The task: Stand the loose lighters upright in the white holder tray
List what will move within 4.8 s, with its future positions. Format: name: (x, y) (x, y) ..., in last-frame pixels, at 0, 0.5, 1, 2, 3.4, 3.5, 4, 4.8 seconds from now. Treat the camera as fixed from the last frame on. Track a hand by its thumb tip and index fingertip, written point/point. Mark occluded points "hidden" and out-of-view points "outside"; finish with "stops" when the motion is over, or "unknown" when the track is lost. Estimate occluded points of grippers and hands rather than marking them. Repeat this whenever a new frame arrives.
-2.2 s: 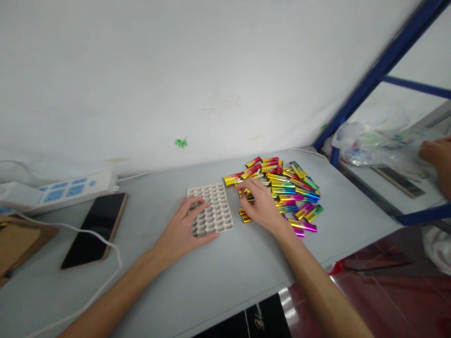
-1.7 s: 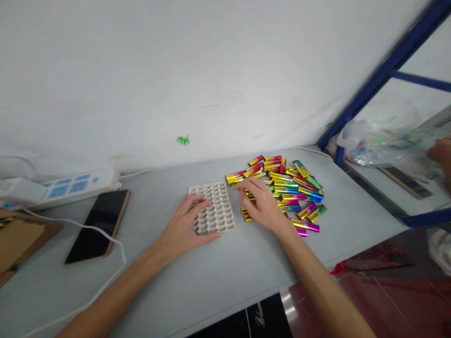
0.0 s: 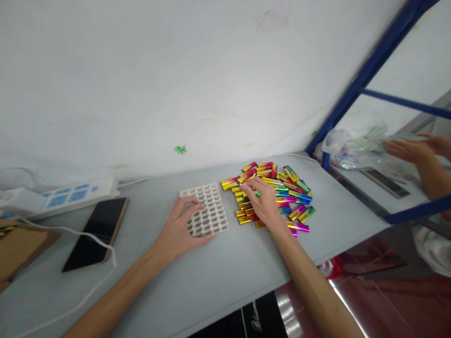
white holder tray: (204, 210) (207, 215) (204, 222) stops
red and gold lighter: (247, 175) (247, 175) (239, 175) (216, 178) (202, 195) (199, 197) (191, 199) (186, 200)
left hand: (209, 232)/(205, 210) (209, 236)/(203, 215) (210, 241)/(204, 218) (215, 241)/(209, 218) (217, 247)/(212, 221) stops
right hand: (241, 185)/(240, 193) (283, 181)/(272, 181) (231, 180)/(229, 176) (213, 173)/(216, 173) (196, 187)/(195, 190) (195, 188)/(193, 194) (191, 194)/(193, 201) (182, 203)/(187, 205)

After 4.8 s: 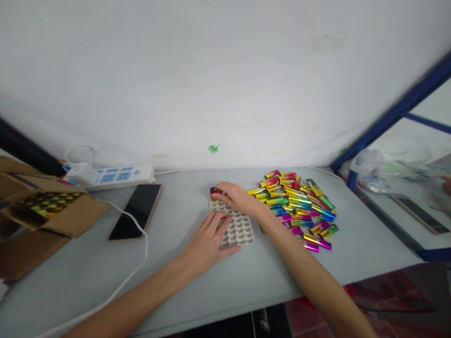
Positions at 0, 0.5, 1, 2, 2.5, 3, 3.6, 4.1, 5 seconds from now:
red and gold lighter: hidden hidden (273, 180) (241, 190) (246, 191) (238, 189) (217, 191) stops
left hand: (237, 245)/(235, 220) (237, 240)/(234, 215) (235, 235)/(232, 212) (224, 237)/(226, 214) (224, 237)/(226, 214) (226, 237)/(226, 215) stops
right hand: (211, 197)/(214, 200) (258, 179)/(253, 175) (269, 185)/(265, 185) (240, 181)/(236, 182) (235, 189)/(242, 203) (230, 190)/(227, 193) (214, 193)/(218, 196) (211, 197)/(215, 195) (276, 172)/(265, 169)

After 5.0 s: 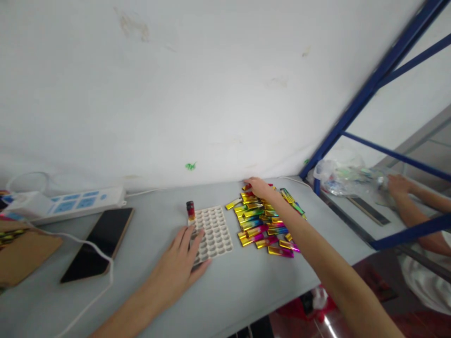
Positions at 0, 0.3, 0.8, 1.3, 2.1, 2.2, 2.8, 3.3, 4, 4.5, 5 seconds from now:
red and gold lighter: (249, 186) (243, 189) (219, 196) (221, 200) (220, 203) (218, 205) (223, 206) (223, 207) (195, 214) stops
right hand: (253, 185)/(244, 182) (248, 191)/(244, 190) (220, 193)/(221, 190) (215, 196)/(214, 203) (214, 201)/(211, 204) (213, 204)/(208, 204) (219, 207)/(218, 210) (219, 208)/(217, 210) (191, 215)/(199, 220) (192, 220)/(197, 217) (196, 223)/(199, 218)

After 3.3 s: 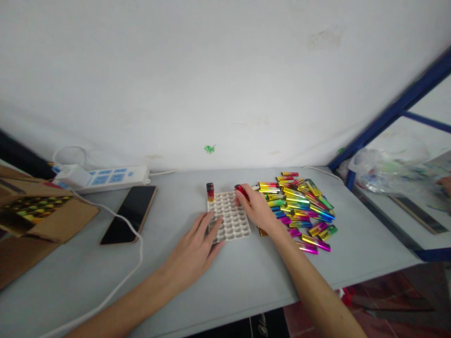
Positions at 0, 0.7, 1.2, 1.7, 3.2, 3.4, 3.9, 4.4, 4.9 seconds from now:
red and gold lighter: (242, 192) (214, 197) stops
red and gold lighter: hidden hidden hidden hidden (270, 183) (266, 181) (251, 175) (249, 187) (249, 190)
right hand: (236, 193)/(234, 195) (208, 198)/(216, 204) (209, 203)/(214, 201) (213, 206)/(216, 202) (267, 185)/(269, 184) (265, 182)/(267, 183) (249, 171)/(247, 174) (240, 181)/(241, 194) (238, 186)/(242, 198)

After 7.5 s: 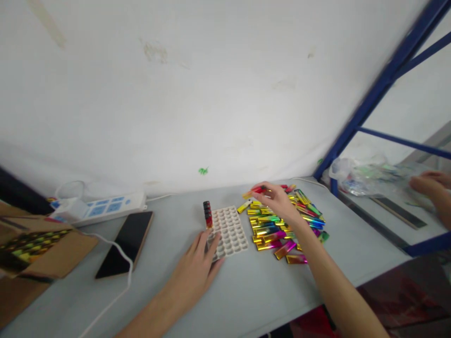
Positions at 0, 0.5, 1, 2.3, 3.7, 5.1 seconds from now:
red and gold lighter: (252, 192) (231, 208) (227, 215) (210, 224) stops
red and gold lighter: hidden hidden hidden hidden (271, 199) (235, 223)
left hand: (220, 258)/(222, 235) (222, 258)/(222, 236) (222, 258)/(222, 236) (219, 259)/(221, 245) stops
right hand: (252, 194)/(252, 194) (227, 201)/(227, 206) (222, 213)/(227, 225) (206, 228)/(209, 225) (268, 204)/(266, 200) (223, 220)/(235, 233)

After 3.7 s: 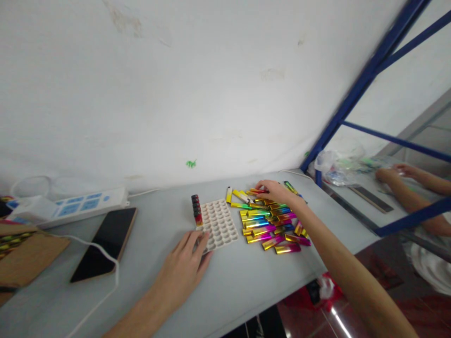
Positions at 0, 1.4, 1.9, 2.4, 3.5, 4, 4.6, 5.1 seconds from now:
red and gold lighter: (260, 191) (224, 216) (222, 209) (207, 219) (200, 225) stops
red and gold lighter: hidden (249, 191) (249, 191) (249, 191) (252, 191) (240, 186) (234, 205) (232, 202)
left hand: (207, 249)/(211, 235) (209, 251)/(210, 237) (208, 251)/(212, 236) (207, 254)/(212, 250) (205, 251)/(213, 247) (206, 250)/(213, 246) (205, 250)/(191, 260) (201, 252)/(183, 252)
right hand: (257, 196)/(255, 192) (212, 212)/(224, 225) (213, 208)/(215, 215) (203, 220)/(209, 224) (251, 192)/(253, 192) (237, 182)/(237, 187) (220, 199)/(229, 214) (221, 200)/(226, 211)

